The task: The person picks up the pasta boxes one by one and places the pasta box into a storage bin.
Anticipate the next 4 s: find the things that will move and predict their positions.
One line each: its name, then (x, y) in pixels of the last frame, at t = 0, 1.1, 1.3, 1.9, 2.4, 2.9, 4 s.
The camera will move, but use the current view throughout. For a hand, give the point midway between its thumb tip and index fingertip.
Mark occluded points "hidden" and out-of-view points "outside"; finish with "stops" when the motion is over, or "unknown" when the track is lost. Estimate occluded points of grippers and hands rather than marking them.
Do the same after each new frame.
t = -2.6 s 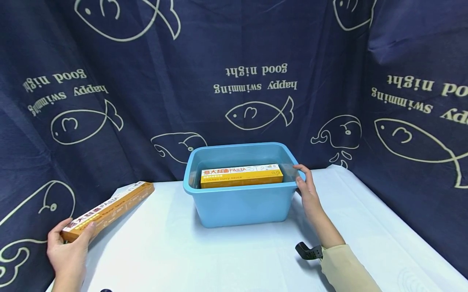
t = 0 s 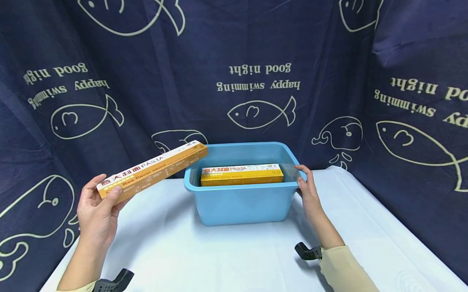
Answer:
orange and white pasta box: (154, 170) (196, 171) (202, 173) (212, 173) (212, 175) (219, 175) (234, 178)
left hand: (113, 183) (154, 171) (161, 169) (176, 163) (185, 161) (190, 163) (204, 171)

